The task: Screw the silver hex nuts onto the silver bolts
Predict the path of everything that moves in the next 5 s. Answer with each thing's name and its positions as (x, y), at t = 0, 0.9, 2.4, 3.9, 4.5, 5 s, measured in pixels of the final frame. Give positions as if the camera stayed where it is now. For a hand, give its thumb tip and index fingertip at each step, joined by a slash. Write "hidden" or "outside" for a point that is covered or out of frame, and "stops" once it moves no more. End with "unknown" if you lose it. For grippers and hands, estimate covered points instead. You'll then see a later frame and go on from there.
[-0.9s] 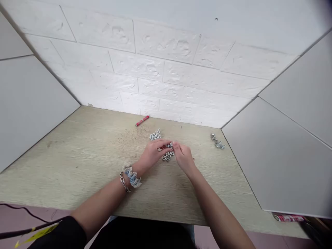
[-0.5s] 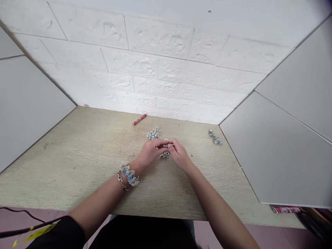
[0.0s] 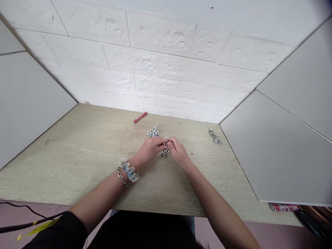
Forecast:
right hand: (168, 142)/(165, 145) (167, 145)/(165, 141) (170, 147)/(171, 137) (170, 143)/(167, 146) (171, 142)/(168, 145) (173, 139)/(170, 147)

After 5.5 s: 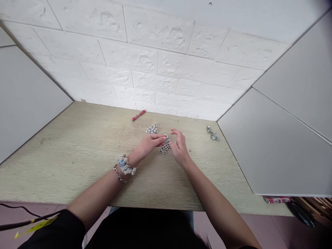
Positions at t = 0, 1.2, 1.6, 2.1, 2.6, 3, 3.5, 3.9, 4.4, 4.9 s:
right hand: (170, 142)/(169, 135) (172, 141)/(171, 136) (171, 141)/(169, 142) (172, 136)/(170, 148) (174, 135)/(171, 149) (169, 139)/(167, 142) (174, 134)/(172, 149) (170, 136)/(168, 141) (170, 138)/(171, 131) (171, 136)/(169, 143)

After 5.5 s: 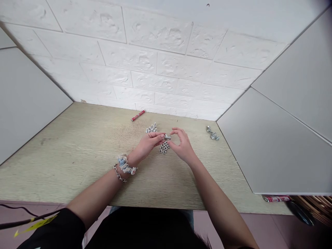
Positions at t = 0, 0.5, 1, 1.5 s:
silver hex nut: (169, 137) (170, 139) (170, 137) (171, 151)
right hand: (168, 142)/(169, 135) (172, 135)/(168, 144) (171, 139)/(171, 136) (170, 154)/(173, 155)

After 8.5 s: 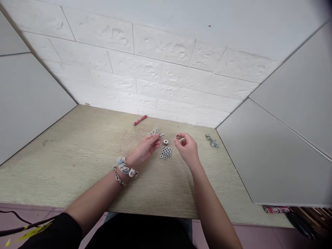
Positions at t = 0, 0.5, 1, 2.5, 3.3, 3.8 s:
silver bolt: (161, 136) (147, 128) (146, 127) (155, 132) (164, 143) (158, 132)
silver flat washer: (177, 138) (170, 140) (167, 140) (165, 141) hidden hidden
left hand: (159, 136)/(161, 136) (146, 125)/(148, 125) (147, 127)/(149, 127) (156, 130)/(159, 132) (167, 147)/(167, 150) (172, 154)/(170, 162)
right hand: (175, 140)/(176, 137) (170, 142)/(170, 141) (166, 141)/(167, 140) (166, 143)/(165, 140) (166, 140)/(165, 140) (159, 130)/(158, 133)

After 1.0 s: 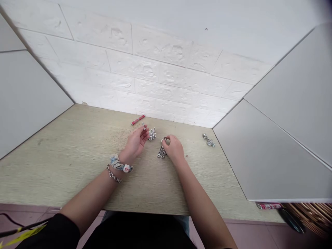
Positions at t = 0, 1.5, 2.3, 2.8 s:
silver bolt: (144, 127) (153, 132) (162, 143) (155, 132)
left hand: (145, 127)/(147, 126) (153, 130)/(157, 131) (165, 146)/(165, 150) (169, 153)/(167, 161)
right hand: (164, 140)/(165, 139) (163, 142)/(163, 140) (164, 139)/(162, 139) (157, 130)/(155, 132)

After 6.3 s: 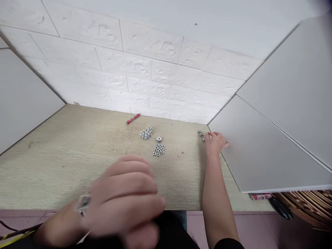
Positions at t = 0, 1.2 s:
silver bolt with nut and washer: (207, 139) (165, 140)
right hand: (208, 134)/(206, 134) (167, 138)/(167, 139)

